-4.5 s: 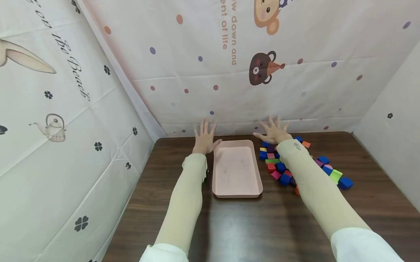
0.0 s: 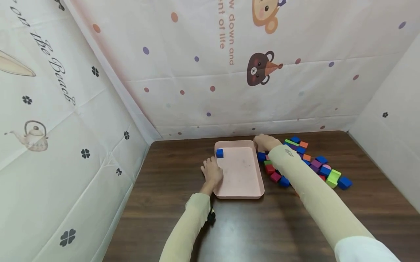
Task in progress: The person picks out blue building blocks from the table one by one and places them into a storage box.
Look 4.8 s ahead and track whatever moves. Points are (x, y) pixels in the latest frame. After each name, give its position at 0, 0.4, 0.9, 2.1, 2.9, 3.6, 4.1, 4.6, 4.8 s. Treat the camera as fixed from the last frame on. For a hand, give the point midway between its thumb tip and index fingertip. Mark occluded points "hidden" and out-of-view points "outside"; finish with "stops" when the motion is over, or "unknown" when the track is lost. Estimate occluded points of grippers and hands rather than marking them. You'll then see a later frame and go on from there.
blue cube block: (261, 156) (261, 156) (261, 156) (236, 140) (227, 148) stops
right hand: (260, 150) (264, 153) (262, 158) (237, 141) (229, 150) (235, 142) unknown

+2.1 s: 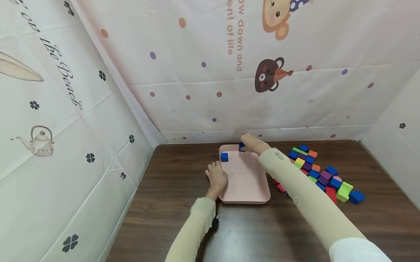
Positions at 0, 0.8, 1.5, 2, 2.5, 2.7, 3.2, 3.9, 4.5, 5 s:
blue cube block: (242, 146) (232, 155) stops
blue cube block: (286, 165) (286, 165) (286, 165) (286, 165) (286, 165) (284, 164) (279, 147) (243, 154) (236, 156) (238, 156)
right hand: (243, 148) (235, 157) (240, 149) unknown

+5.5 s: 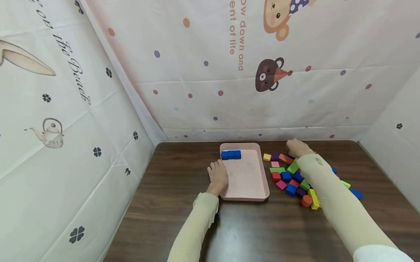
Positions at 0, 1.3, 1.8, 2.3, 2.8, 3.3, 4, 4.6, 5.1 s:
blue cube block: hidden (272, 141) (253, 147) (247, 153) stops
blue cube block: (286, 176) (286, 176) (286, 176) (286, 176) (286, 176) (286, 176) (286, 176) (285, 174) (273, 157)
right hand: (291, 152) (275, 141) (255, 147) (250, 153) (247, 155) (247, 152) (288, 178) (287, 176) (275, 157)

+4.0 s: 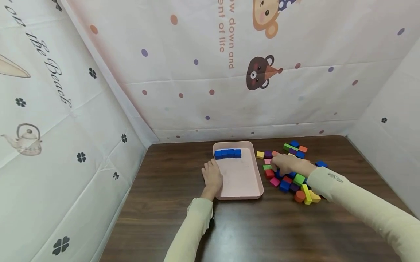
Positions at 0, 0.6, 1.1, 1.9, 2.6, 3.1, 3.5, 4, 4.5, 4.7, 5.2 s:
blue cube block: (279, 174) (278, 172) (266, 154) (244, 152) stops
blue cube block: (285, 186) (285, 186) (285, 186) (285, 186) (285, 186) (285, 186) (285, 186) (284, 186) (283, 181) (278, 172) (253, 160)
right hand: (281, 175) (280, 173) (267, 155) (247, 150) (245, 151) (263, 153) (276, 181) (284, 191) (283, 186) (277, 177) (253, 163)

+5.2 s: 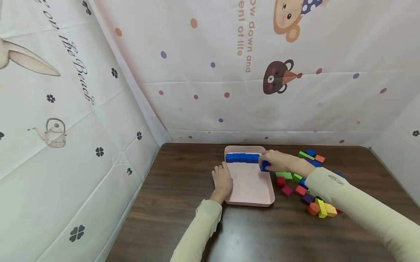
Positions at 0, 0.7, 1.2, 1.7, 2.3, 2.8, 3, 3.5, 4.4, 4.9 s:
blue cube block: (265, 166) (240, 164) (235, 166) stops
blue cube block: (305, 183) (305, 183) (305, 183) (305, 183) (305, 183) (305, 182) (305, 177) (282, 162) (246, 167) (245, 167)
right hand: (265, 169) (241, 167) (235, 167) (273, 164) (303, 185) (306, 184) (304, 179) (282, 165) (248, 168) (246, 169)

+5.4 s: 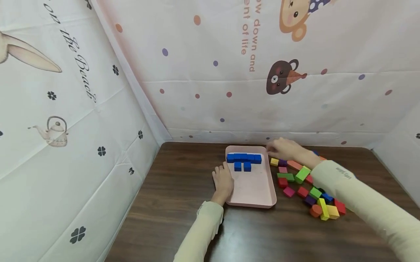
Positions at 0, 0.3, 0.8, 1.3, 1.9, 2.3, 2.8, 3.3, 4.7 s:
blue cube block: (318, 166) (318, 166) (318, 166) (318, 166) (320, 167) (320, 166) (316, 158) (280, 156) (250, 167)
right hand: (270, 155) (308, 161) (320, 169) (324, 169) (325, 170) (324, 170) (317, 161) (280, 157) (254, 169)

